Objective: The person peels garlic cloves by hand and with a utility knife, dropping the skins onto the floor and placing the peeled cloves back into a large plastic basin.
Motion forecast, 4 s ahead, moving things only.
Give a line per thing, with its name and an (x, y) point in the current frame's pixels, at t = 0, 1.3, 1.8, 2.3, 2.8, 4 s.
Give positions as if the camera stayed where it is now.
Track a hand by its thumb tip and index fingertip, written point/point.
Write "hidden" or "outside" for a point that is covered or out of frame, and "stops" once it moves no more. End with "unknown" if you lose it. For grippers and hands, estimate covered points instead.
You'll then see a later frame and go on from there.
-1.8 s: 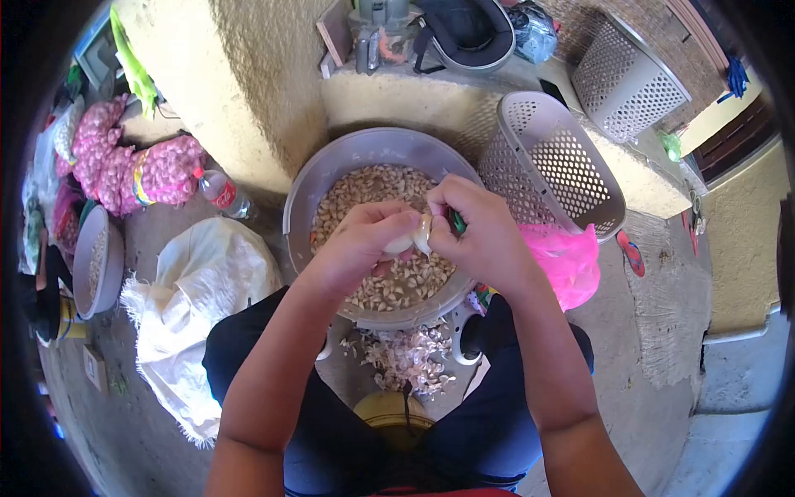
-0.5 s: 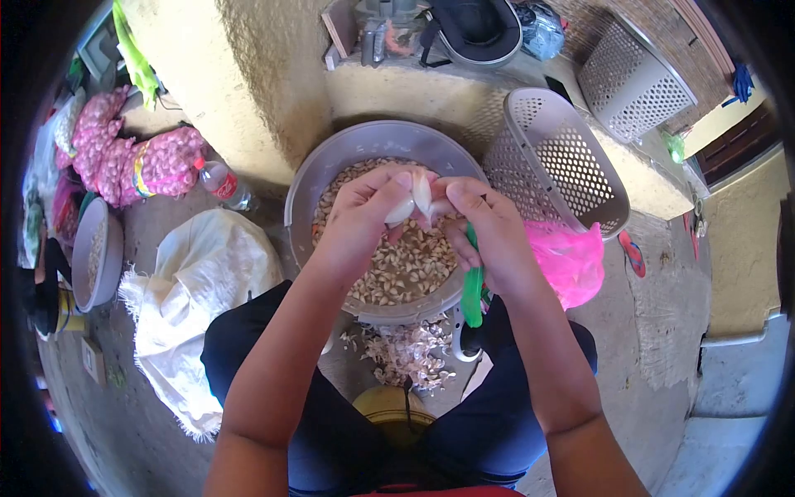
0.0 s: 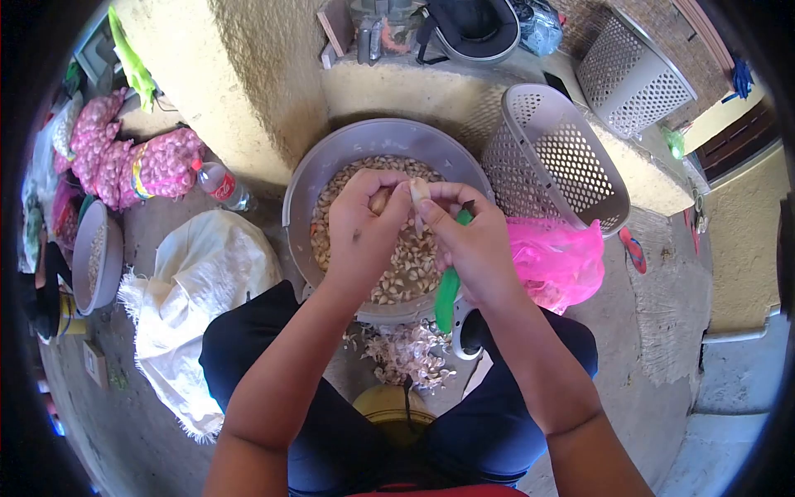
green utility knife: (451, 276) (445, 276) (453, 264) (454, 268) (448, 282) (468, 273)
garlic clove: (419, 194) (420, 198) (430, 190) (428, 194) (426, 203) (432, 208)
handful of unpeeled garlic cloves: (379, 201) (366, 200) (397, 230) (378, 212) (374, 208) (348, 194)
left hand: (403, 188)/(406, 186) (394, 193)/(396, 196) (412, 198)/(417, 210) (418, 212)/(411, 212) (413, 212)/(410, 211) (384, 194)/(379, 196)
right hand: (424, 203)/(421, 198) (424, 208)/(419, 187) (431, 203)/(429, 181) (434, 195)/(426, 186) (442, 199)/(417, 197) (451, 205)/(423, 198)

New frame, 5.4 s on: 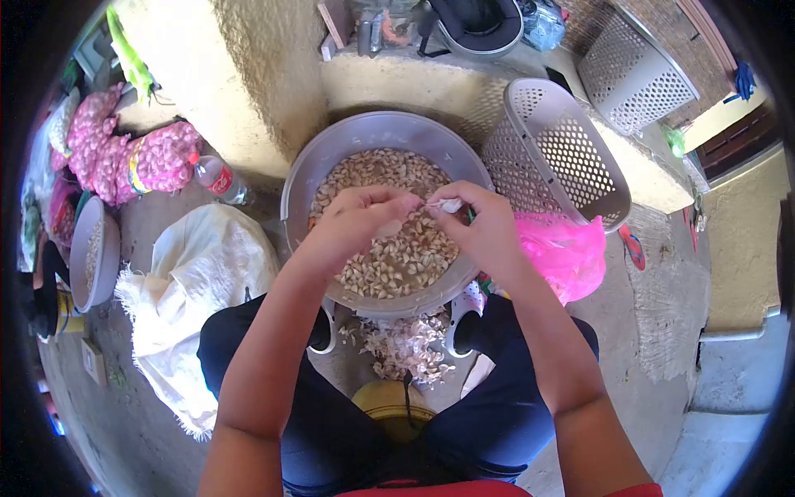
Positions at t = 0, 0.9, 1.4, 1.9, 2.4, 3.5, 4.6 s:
green utility knife: (472, 216) (453, 223) (470, 254) (489, 266) (519, 229) hidden (476, 252)
garlic clove: (447, 205) (405, 208) (423, 196) (427, 228) hidden hidden hidden
garlic clove: hidden hidden hidden hidden hidden (413, 222) (434, 201)
handful of unpeeled garlic cloves: (389, 227) (399, 228) (400, 221) (390, 217) (399, 215) (393, 222) (397, 204)
left hand: (409, 201)/(412, 210) (403, 190)/(424, 200) (402, 182)/(423, 199) (395, 181)/(413, 188) (403, 185)/(421, 193) (403, 188)/(424, 196) (419, 208)/(416, 202)
right hand: (433, 217)/(434, 201) (417, 228)/(422, 194) (430, 200)/(428, 198) (438, 209)/(435, 222) (517, 153)/(511, 152) (417, 231)/(424, 209) (436, 197)/(438, 201)

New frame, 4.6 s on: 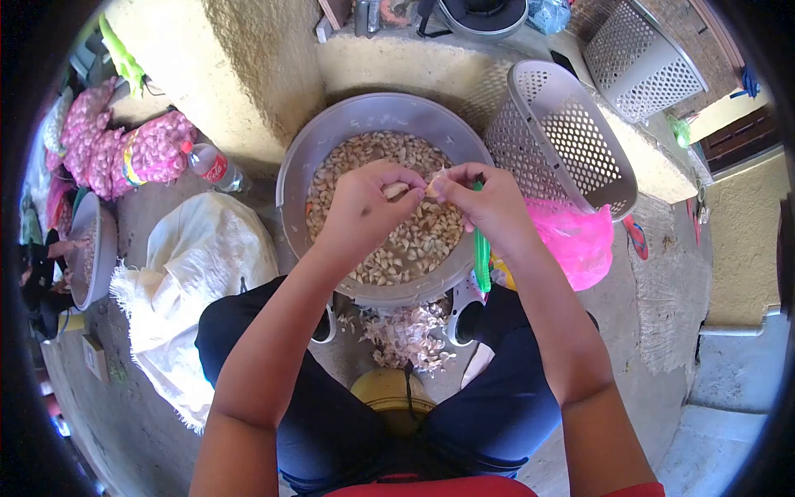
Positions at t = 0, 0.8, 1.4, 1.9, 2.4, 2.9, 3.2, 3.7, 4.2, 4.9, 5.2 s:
green utility knife: (481, 242) (478, 250) (474, 252) (471, 254) (475, 257) (473, 251) (472, 249) (472, 253) (459, 248) (468, 250) (460, 249)
garlic clove: (435, 186) (432, 201) (430, 203) (427, 196) (435, 204) (430, 194) (427, 192) (425, 188) (429, 183) stops
handful of unpeeled garlic cloves: (395, 190) (396, 193) (398, 200) (374, 173) (393, 190) (390, 186) stops
left hand: (418, 194)/(416, 187) (416, 201)/(418, 198) (418, 208)/(417, 200) (398, 175)/(395, 173) (426, 205)/(424, 191) (418, 192)/(413, 190) (417, 182)/(414, 188) (414, 178)/(413, 189) (417, 172)/(415, 179) (414, 187)/(408, 181) (411, 185)/(407, 178)
right hand: (437, 182)/(439, 187) (437, 193)/(434, 198) (432, 195)/(433, 202) (439, 189)/(428, 200) (440, 189)/(433, 204) (429, 193)/(425, 194) (429, 202)/(428, 189) (424, 198)/(429, 191) (425, 190)/(422, 183) (433, 186)/(431, 177) (429, 186)/(423, 178)

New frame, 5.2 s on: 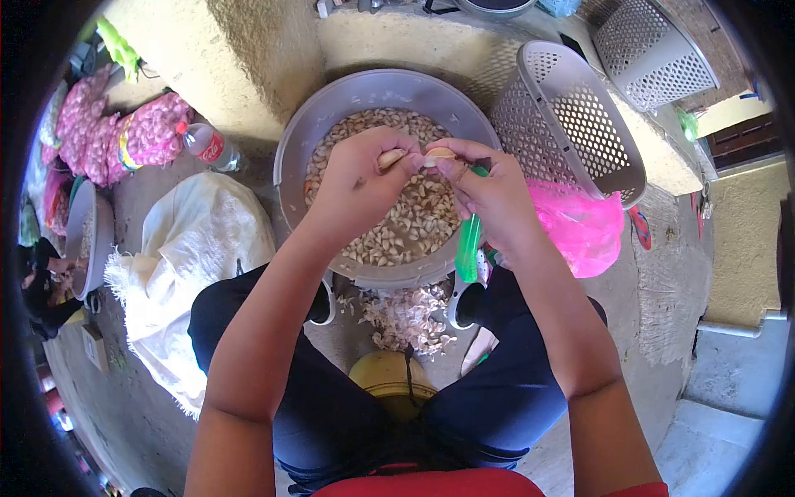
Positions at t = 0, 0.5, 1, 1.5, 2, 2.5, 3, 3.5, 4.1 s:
green utility knife: (471, 231) (455, 230) (473, 231) (475, 230) (485, 234) (486, 239) (482, 228) (460, 236) (455, 238)
garlic clove: (439, 154) (434, 147) (426, 160) (426, 157) (426, 175) (416, 173) (426, 161) (421, 151) (411, 148)
handful of unpeeled garlic cloves: (391, 158) (378, 151) (376, 157) (384, 167) (391, 176) (379, 162) (386, 165) hidden hidden
left hand: (418, 160)/(414, 152) (418, 155)/(413, 153) (411, 173)/(406, 170) (407, 157)/(409, 157) (414, 186)/(412, 175) (405, 157)/(397, 155) (414, 165)/(407, 172) (404, 142)/(409, 158) (404, 146)/(400, 150)
right hand: (438, 162)/(431, 154) (438, 152)/(430, 140) (428, 172)/(424, 154) (430, 165)/(429, 159) (425, 189)/(428, 181) (416, 181)/(425, 172) (422, 169)/(429, 162) (434, 155)/(417, 147) (427, 150)/(413, 151)

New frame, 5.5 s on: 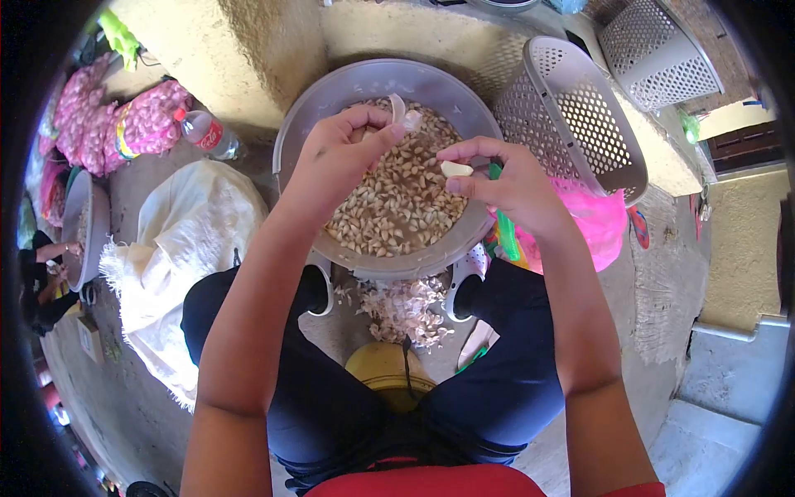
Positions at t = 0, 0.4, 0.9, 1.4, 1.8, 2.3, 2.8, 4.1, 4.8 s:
green utility knife: (503, 221) (498, 212) (495, 228) (495, 232) (480, 171) (546, 193) (590, 211) hidden hidden
garlic clove: (456, 169) (456, 161) (443, 172) (443, 170) (440, 170) (441, 178) hidden hidden hidden
handful of unpeeled garlic cloves: hidden hidden hidden hidden hidden hidden hidden (374, 168) (392, 181)
papery garlic skin: (405, 116) (421, 141) (414, 150) (408, 143) (410, 144) (401, 141) (414, 151) hidden hidden
left hand: (403, 127)/(400, 134) (431, 162)/(428, 161) (433, 170)/(428, 166) (426, 163)/(418, 166) (430, 165)/(426, 168) (414, 163)/(404, 165) (423, 173)/(416, 171) (378, 119)/(409, 141) (398, 135)/(421, 147)
right hand: (451, 187)/(446, 164) (449, 181)/(447, 154) (435, 195)/(445, 162) (432, 195)/(448, 161) (429, 196)/(450, 161) (430, 203)/(450, 175) (564, 120)/(600, 98) (427, 189)/(422, 171) (414, 173)/(416, 151)

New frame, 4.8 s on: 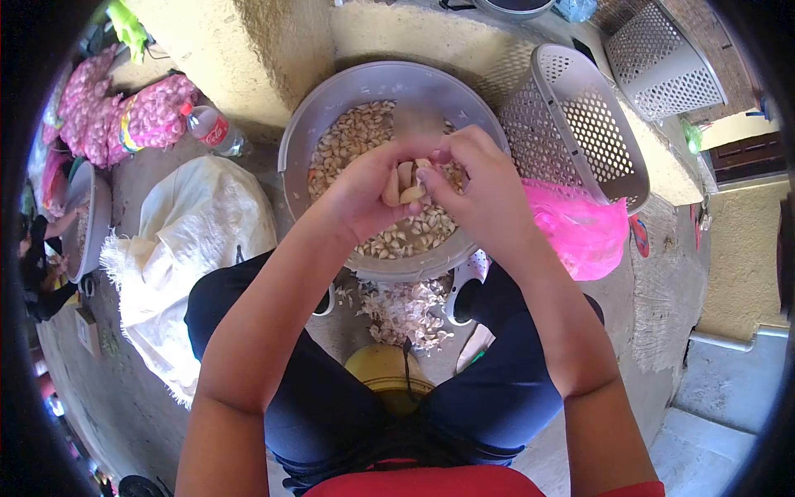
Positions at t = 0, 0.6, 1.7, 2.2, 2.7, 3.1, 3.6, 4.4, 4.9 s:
garlic clove: (422, 169) (426, 140) (426, 142) (428, 141) (424, 150) (433, 151) (427, 166) (427, 166) (434, 146)
handful of unpeeled garlic cloves: (402, 184) (390, 161) (392, 160) (391, 153) (391, 158) (392, 162) (393, 167) (388, 147) hidden
left hand: (410, 139)/(432, 151) (393, 121)/(406, 129) (412, 166)/(404, 160) (413, 162)/(408, 158) (397, 144)/(393, 146) (382, 132)/(382, 132) (422, 178)/(427, 157) (415, 150)/(407, 147) (389, 133)/(383, 138)
right hand: (426, 177)/(429, 155) (438, 145)/(424, 133) (426, 148)/(429, 140) (437, 141)/(428, 139) (442, 148)/(427, 150) (454, 143)/(442, 154) (447, 149)/(435, 154) (438, 154)/(430, 164) (441, 148)/(430, 138)

